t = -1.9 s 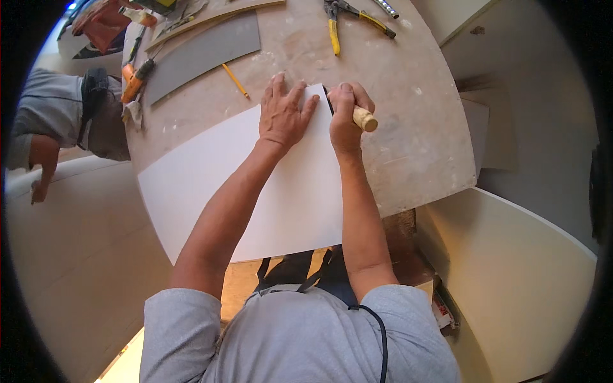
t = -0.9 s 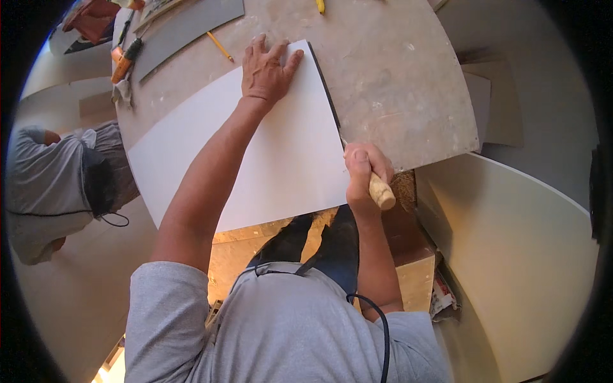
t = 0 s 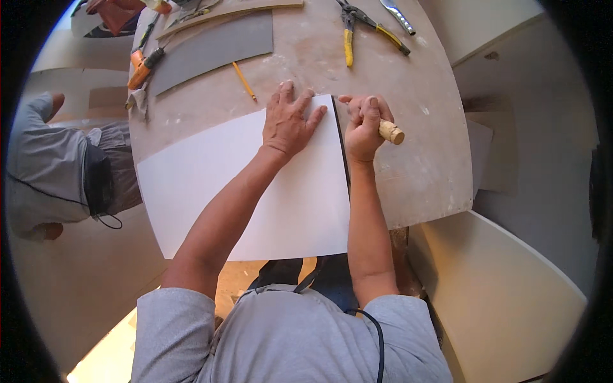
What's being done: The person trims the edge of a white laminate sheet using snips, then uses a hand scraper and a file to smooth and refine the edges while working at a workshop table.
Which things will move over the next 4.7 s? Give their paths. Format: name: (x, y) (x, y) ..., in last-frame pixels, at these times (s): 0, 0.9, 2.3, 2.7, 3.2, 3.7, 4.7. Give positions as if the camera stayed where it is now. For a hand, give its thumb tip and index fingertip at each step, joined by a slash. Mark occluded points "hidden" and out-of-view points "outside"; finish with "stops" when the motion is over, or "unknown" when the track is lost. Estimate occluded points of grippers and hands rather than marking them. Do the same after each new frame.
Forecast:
wooden-handled scraper tool: (379, 125) (375, 215) (367, 116) (389, 177) (375, 217) (401, 218) (428, 189)
right hand: (370, 94)/(358, 114) (360, 187)/(357, 202) (352, 89)/(347, 106) (360, 149)/(362, 169) (358, 191)/(351, 195) (380, 182)/(374, 192) (410, 160)/(405, 160)

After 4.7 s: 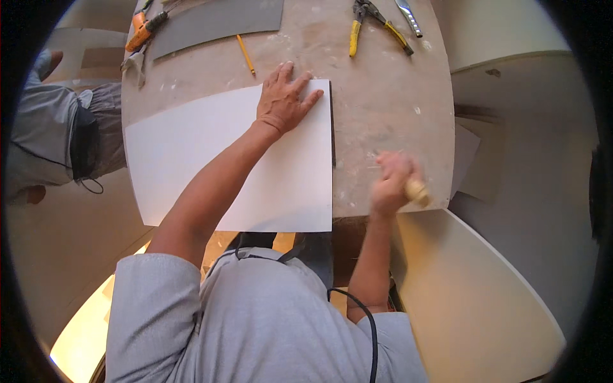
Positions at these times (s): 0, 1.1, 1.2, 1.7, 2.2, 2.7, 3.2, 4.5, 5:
white laminated panel: (236, 159) (242, 171) (242, 175) (247, 186) (245, 186) (243, 184) (243, 184) (248, 181) (235, 179)
wooden-handled scraper tool: (408, 183) (391, 140) stops
thin dark laminate strip: (333, 139) (333, 139) (333, 139) (329, 194) (327, 193) (326, 193) hidden hidden hidden
left hand: (317, 90)/(308, 70) (320, 109)/(309, 103) (322, 121)/(312, 116) (347, 137)/(361, 127) (332, 155)/(337, 150) (332, 152)/(335, 148) (337, 173)/(339, 172) (379, 276)/(402, 270) (231, 258)/(221, 235)
right hand: (395, 154)/(390, 153) (311, 205)/(329, 195) (315, 217)/(332, 213) (308, 228)/(315, 219) (310, 228)/(315, 221) (308, 229)/(313, 222) (309, 228)/(316, 220) (318, 229)/(326, 218) (313, 209)/(314, 205)

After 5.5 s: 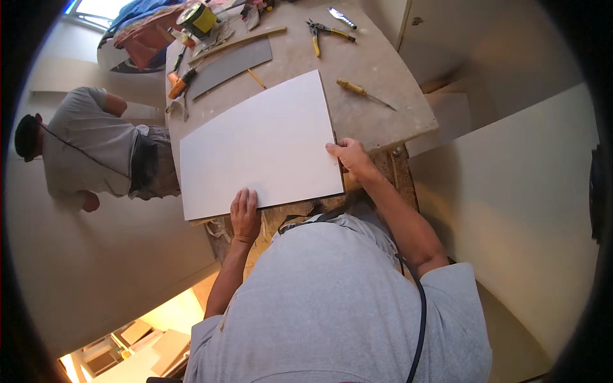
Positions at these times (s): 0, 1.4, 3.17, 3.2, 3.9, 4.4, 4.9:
white laminated panel: (261, 150) (227, 110) (255, 129) (260, 135) (276, 163) (259, 143) (260, 148)
left hand: (254, 204)/(254, 189) (183, 93)/(181, 81) (253, 70)/(240, 68) (269, 76)/(254, 73) (304, 117)/(289, 113) (282, 102)/(268, 99) (284, 106)/(271, 98)
right hand: (328, 142)/(331, 146) (324, 95)/(327, 83) (379, 163)/(376, 160) (384, 173)/(380, 168) (374, 209)/(369, 204) (330, 195)/(327, 190) (333, 195)/(328, 189)

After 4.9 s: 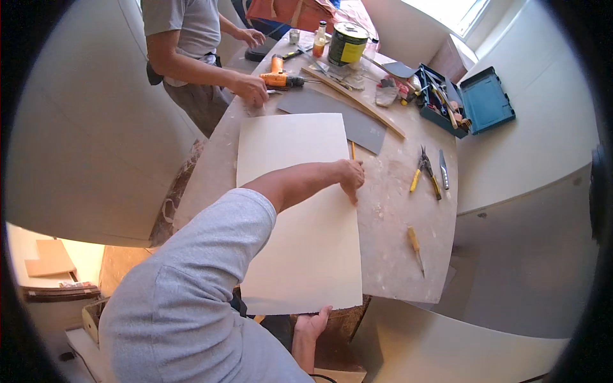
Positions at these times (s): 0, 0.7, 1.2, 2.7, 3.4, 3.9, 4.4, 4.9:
white laminated panel: (299, 215) (294, 208) (297, 205) (301, 190) (290, 206) (294, 234) (294, 236) (305, 251)
flat metal file: hidden hidden hidden hidden (466, 110) (481, 216) (359, 328) (371, 306)
left hand: (352, 203)/(345, 182) (345, 201)/(343, 174) (341, 198)/(337, 170) (346, 190)/(335, 162) (349, 190)/(335, 163) (355, 186)/(337, 161) (332, 286)/(353, 272) (326, 300)/(350, 289)
right hand: (330, 304)/(326, 294) (327, 304)/(322, 298) (402, 243)/(400, 244) (453, 115)/(455, 114) (446, 119)/(446, 119) (491, 233)/(478, 218) (357, 331)/(354, 325) (367, 309)/(364, 304)

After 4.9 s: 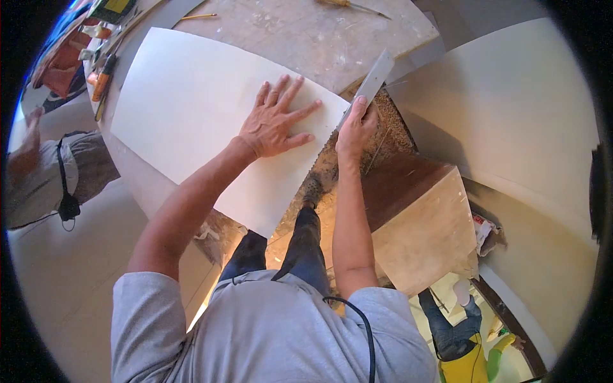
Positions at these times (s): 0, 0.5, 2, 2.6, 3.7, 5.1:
white laminated panel: (230, 120) (221, 129) stops
flat metal file: (367, 90) (344, 129) (329, 149) (327, 150) (343, 121) (336, 132)
right hand: (363, 96)/(360, 97) (337, 137)/(336, 134) (320, 157)/(322, 151) (319, 161)/(317, 155) (333, 135)/(329, 132) (325, 149)/(322, 147)

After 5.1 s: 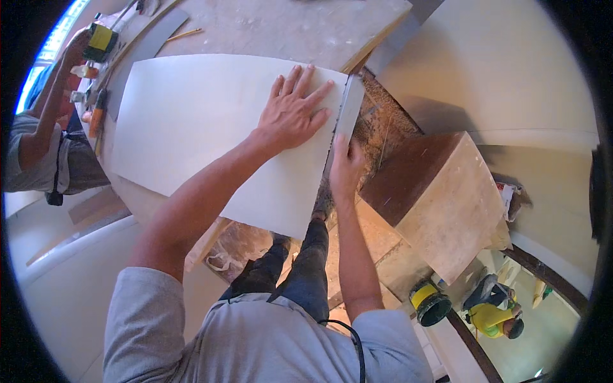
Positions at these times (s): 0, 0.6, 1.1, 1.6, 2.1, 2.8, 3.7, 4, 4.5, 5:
flat metal file: (348, 115) (355, 75) (357, 61) (353, 178) (354, 184) (358, 62) (358, 84) (341, 147) (359, 85) (359, 82)
left hand: (328, 109)/(329, 78) (326, 109)/(328, 80) (323, 109)/(327, 80) (327, 104)/(330, 73) (340, 78)/(331, 64) (328, 96)/(329, 73) (330, 99)/(338, 75) stops
right hand: (341, 133)/(336, 135) (346, 96)/(344, 99) (351, 73)/(347, 80) (343, 193)/(337, 193) (348, 199)/(343, 200) (353, 68)/(351, 76) (352, 96)/(349, 99) (329, 171)/(326, 170) (352, 104)/(350, 106) (352, 99)/(348, 100)

